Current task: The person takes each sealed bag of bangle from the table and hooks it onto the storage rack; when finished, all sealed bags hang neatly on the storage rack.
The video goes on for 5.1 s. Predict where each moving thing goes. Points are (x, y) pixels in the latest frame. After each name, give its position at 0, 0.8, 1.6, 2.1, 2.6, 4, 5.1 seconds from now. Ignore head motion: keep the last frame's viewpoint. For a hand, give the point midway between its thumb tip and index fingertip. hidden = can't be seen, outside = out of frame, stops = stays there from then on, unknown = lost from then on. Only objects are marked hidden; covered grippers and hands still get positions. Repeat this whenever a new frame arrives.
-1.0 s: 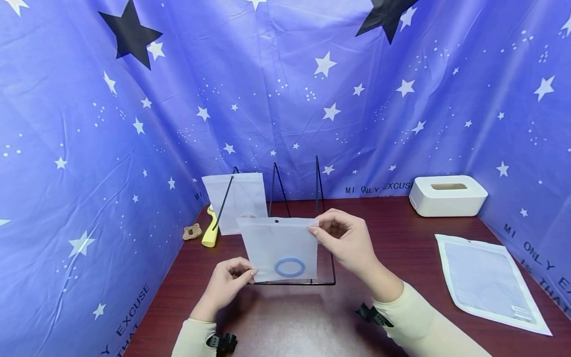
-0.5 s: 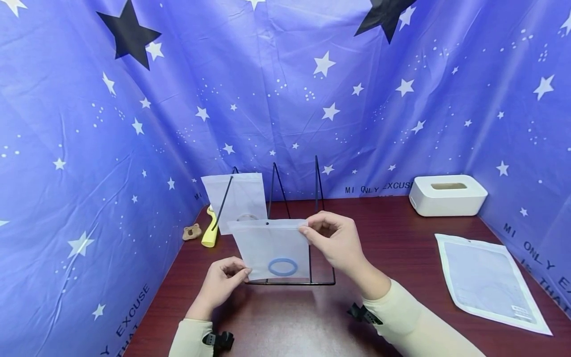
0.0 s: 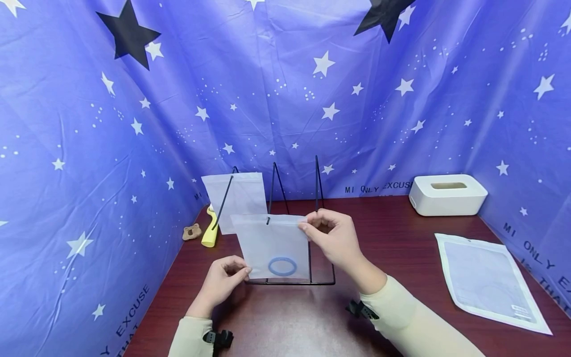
sealed bag with blue bangle: (272, 247) (273, 229) (273, 213) (274, 208) stops
left hand: (252, 272) (253, 254) (254, 235) (255, 233) (256, 232) (253, 234) (251, 266)
right hand: (306, 227) (304, 206) (303, 189) (303, 183) (303, 182) (323, 187) (398, 195)

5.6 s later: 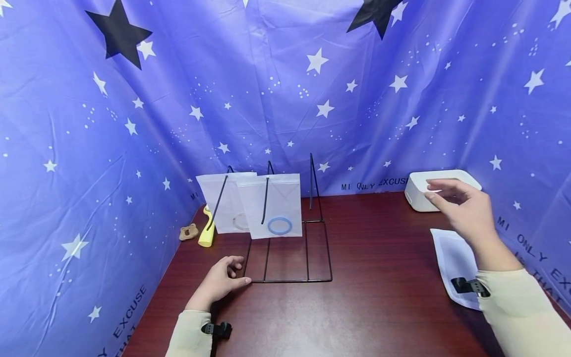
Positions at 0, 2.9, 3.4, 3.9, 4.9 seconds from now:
large sealed bag with clear bangle: (464, 268) hidden hidden (466, 279) (461, 269)

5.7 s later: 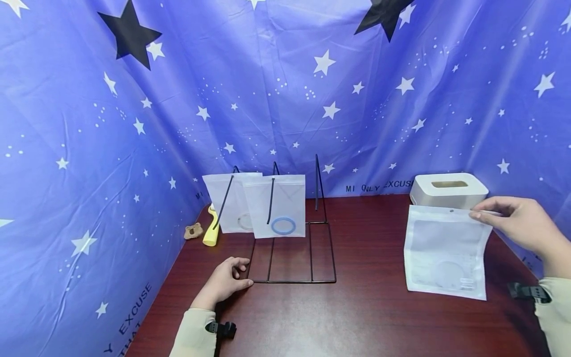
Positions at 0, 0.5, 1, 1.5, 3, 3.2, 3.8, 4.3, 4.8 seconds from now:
large sealed bag with clear bangle: (447, 252) (435, 225) (421, 231) (406, 225) (373, 240) (365, 243) (343, 249) (333, 249) (325, 246)
right hand: (481, 215) (474, 205) (462, 197) (450, 195) (415, 209) (405, 211) (378, 218) (365, 218) (356, 216)

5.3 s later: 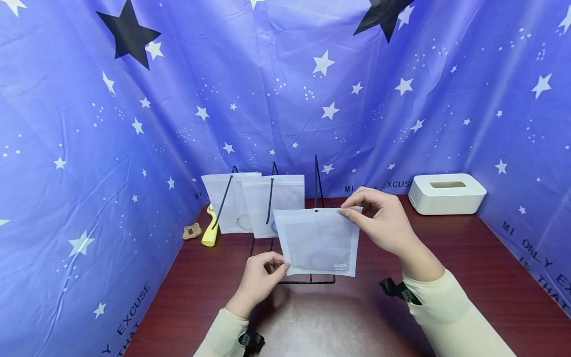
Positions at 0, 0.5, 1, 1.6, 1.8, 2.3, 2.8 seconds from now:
large sealed bag with clear bangle: (318, 242) (317, 238) (315, 229) (316, 218) (316, 215) (315, 208) (316, 204)
left hand: (292, 267) (290, 263) (290, 252) (290, 239) (291, 236) (291, 230) (292, 227)
right hand: (348, 211) (345, 205) (343, 198) (342, 188) (342, 183) (340, 176) (340, 173)

